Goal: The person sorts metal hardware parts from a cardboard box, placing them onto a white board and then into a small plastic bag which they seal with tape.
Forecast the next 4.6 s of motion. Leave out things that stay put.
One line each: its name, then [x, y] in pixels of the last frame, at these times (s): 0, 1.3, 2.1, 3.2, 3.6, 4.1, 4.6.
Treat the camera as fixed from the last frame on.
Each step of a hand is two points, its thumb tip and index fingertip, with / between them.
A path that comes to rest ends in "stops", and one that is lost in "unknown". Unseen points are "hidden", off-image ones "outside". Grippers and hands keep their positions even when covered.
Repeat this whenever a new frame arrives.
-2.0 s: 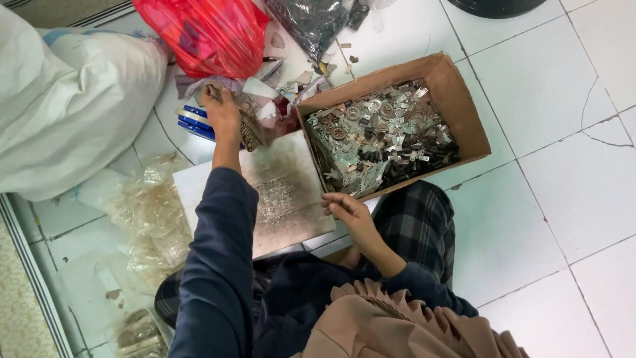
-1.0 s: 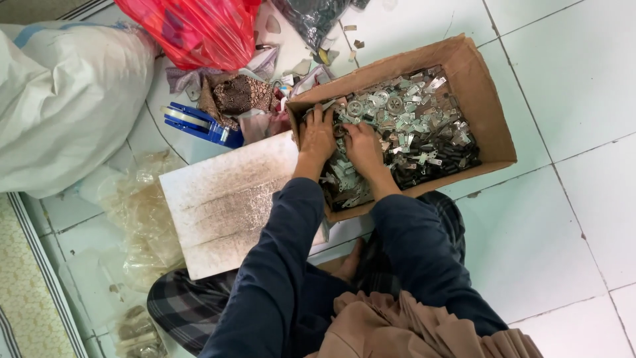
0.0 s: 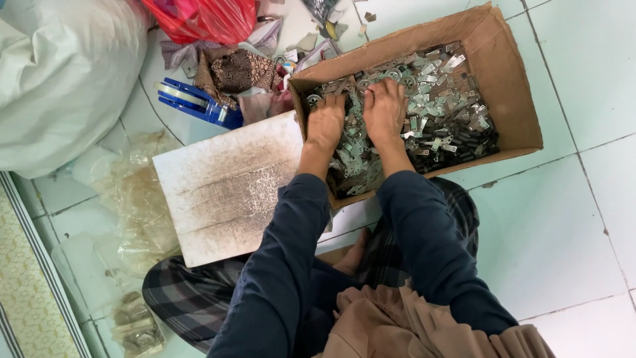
left hand: [338, 105]/[339, 100] [336, 100]/[335, 96] [335, 109]/[337, 100] [344, 122]/[350, 110] [361, 122]/[362, 109] [341, 151]/[351, 135] [361, 160]/[367, 148]
right hand: [365, 91]/[370, 91] [366, 100]/[367, 91] [375, 102]/[375, 97] [361, 116]/[364, 106] [371, 110]/[370, 102] [377, 149]/[372, 135] [380, 160]/[381, 152]

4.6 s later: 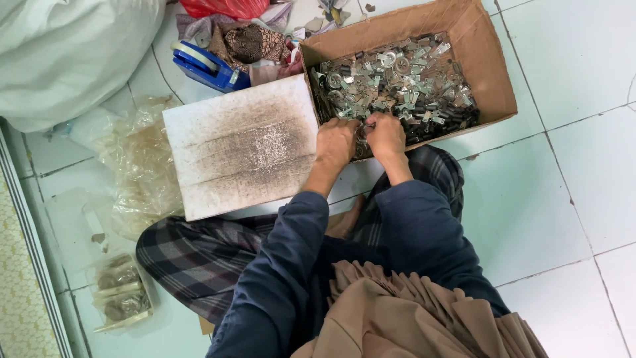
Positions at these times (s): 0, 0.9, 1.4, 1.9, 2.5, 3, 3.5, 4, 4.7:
round metal disc: [360, 129] [244, 136] [254, 126] [251, 137] stops
round metal disc: hidden hidden hidden hidden [304, 148] [256, 153] stops
left hand: [351, 134]/[356, 124] [245, 139]/[241, 131] [269, 123]/[262, 110] [367, 146]/[365, 128] [303, 150]/[301, 140] [254, 154]/[249, 148] [279, 140]/[276, 134] [359, 138]/[360, 137] [364, 139]/[361, 129]
right hand: [368, 132]/[369, 126] [253, 134]/[251, 127] [302, 118]/[299, 106] [384, 134]/[375, 121] [311, 142]/[309, 135] [263, 149]/[264, 142] [309, 131]/[308, 125] [369, 130]/[368, 120] [383, 116]/[385, 112]

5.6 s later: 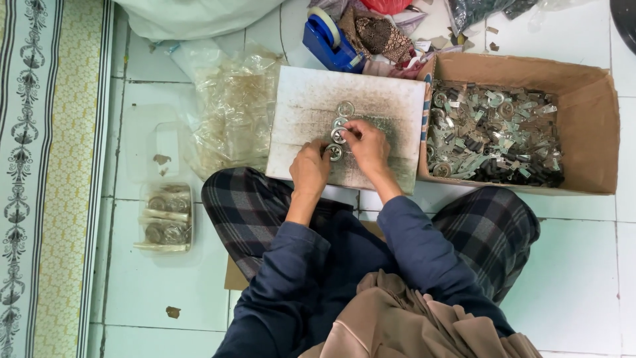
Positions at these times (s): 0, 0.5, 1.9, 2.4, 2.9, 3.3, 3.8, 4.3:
round metal disc: hidden hidden hidden [448, 148] [358, 97] [354, 104] [351, 105] [348, 102]
round metal disc: hidden hidden hidden [450, 159] [394, 113] [376, 109] [370, 107] [366, 103]
left hand: [327, 154]/[326, 150] [330, 155]/[327, 148] [443, 153]/[439, 152] [444, 143]/[443, 142] [353, 98]/[352, 99] [347, 105]/[343, 103] [347, 107]/[341, 102] [441, 145]/[447, 141]
right hand: [342, 135]/[344, 129] [345, 133]/[347, 127] [458, 159]/[456, 154] [458, 161]/[454, 151] [398, 113]/[398, 106] [380, 109]/[379, 103] [373, 107]/[376, 99] [454, 143]/[454, 138]

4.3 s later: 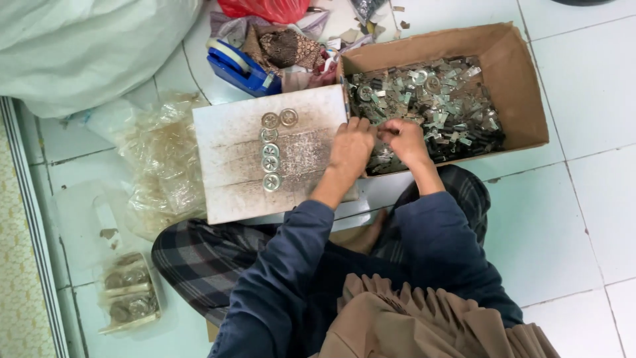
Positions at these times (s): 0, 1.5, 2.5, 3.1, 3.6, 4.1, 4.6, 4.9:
round metal disc: hidden [381, 136] [290, 129] [286, 129] [287, 138] stops
left hand: [370, 135]/[373, 130] [373, 138]/[377, 134] [277, 153]/[276, 144] [279, 151]/[275, 139] [367, 121]/[373, 115] [370, 123]/[369, 113] [368, 121]/[368, 114] [365, 124]/[366, 120]
right hand: [384, 128]/[384, 123] [378, 144]/[382, 136] [295, 130]/[293, 120] [288, 130]/[288, 118] [404, 110]/[405, 102] [392, 101]/[389, 96] [375, 100]/[367, 94] [376, 107]/[362, 96]

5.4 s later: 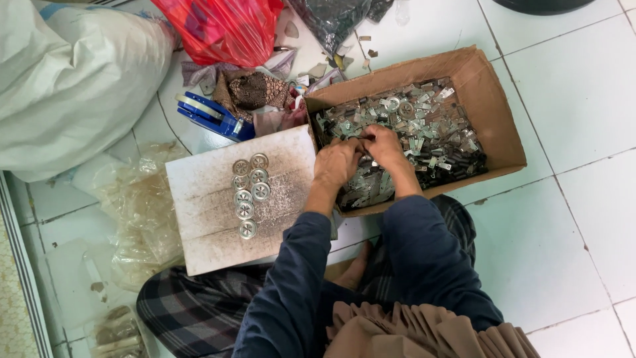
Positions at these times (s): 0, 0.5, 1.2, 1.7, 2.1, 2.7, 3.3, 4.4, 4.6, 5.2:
round metal disc: hidden [360, 187] [327, 196] [261, 230] [264, 233] [267, 242] stops
round metal disc: hidden [372, 177] [353, 167] [262, 214] [260, 215] [260, 222] [260, 230] stops
small clear plastic bag: hidden hidden hidden hidden hidden hidden [165, 256] [153, 289] [158, 284] [206, 260]
left hand: [354, 157]/[354, 154] [363, 187]/[361, 181] [325, 201]/[322, 187] [260, 237]/[254, 224] [260, 236]/[254, 224] [196, 267]/[195, 257] [163, 263]/[154, 257] [118, 275]/[101, 263] [135, 268]/[122, 253] [195, 259]/[179, 242]
right hand: [361, 143]/[362, 137] [369, 178]/[374, 173] [362, 169]/[359, 154] [272, 211]/[261, 201] [271, 210]/[259, 202] [253, 217]/[242, 209] [165, 254]/[166, 255] [134, 330]/[120, 303] [164, 293]/[157, 290] [218, 254]/[223, 250]

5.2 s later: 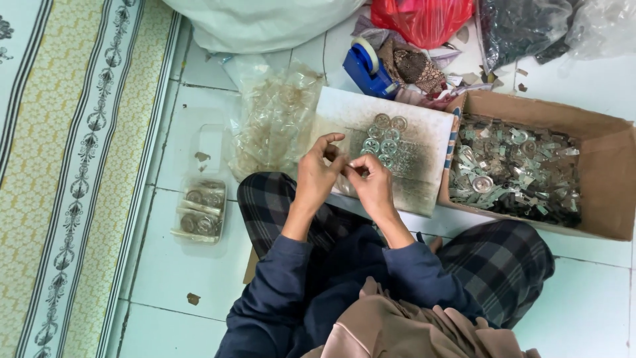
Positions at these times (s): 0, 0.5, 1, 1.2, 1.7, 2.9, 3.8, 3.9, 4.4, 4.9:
round metal disc: [363, 177] [363, 177] [363, 177] [363, 177] [363, 177] [363, 177] [363, 177] [363, 177] [365, 173] [381, 138]
round metal disc: [378, 182] [378, 182] [378, 182] [378, 182] [378, 182] [378, 182] [362, 149] hidden hidden hidden
small clear plastic bag: [341, 165] [348, 151] [342, 139] [336, 125] [342, 146] [356, 136] [357, 144] [358, 147] [350, 144] [355, 140]
left hand: [344, 157]/[341, 136] [340, 150]/[345, 124] [340, 146]/[328, 112] [337, 131]/[327, 105] [327, 144]/[332, 120] [329, 152]/[339, 122] [340, 148]/[351, 127] [336, 145]/[348, 122] [333, 144]/[341, 120] [335, 143]/[342, 118]
right hand: [343, 168]/[351, 166] [349, 157]/[357, 147] [353, 139]/[356, 126] [348, 138]/[343, 120] [358, 140]/[353, 123] [374, 127]/[364, 122] [374, 145]/[378, 134] [383, 134]/[383, 126] [364, 180]/[373, 169] [391, 139]/[394, 133]

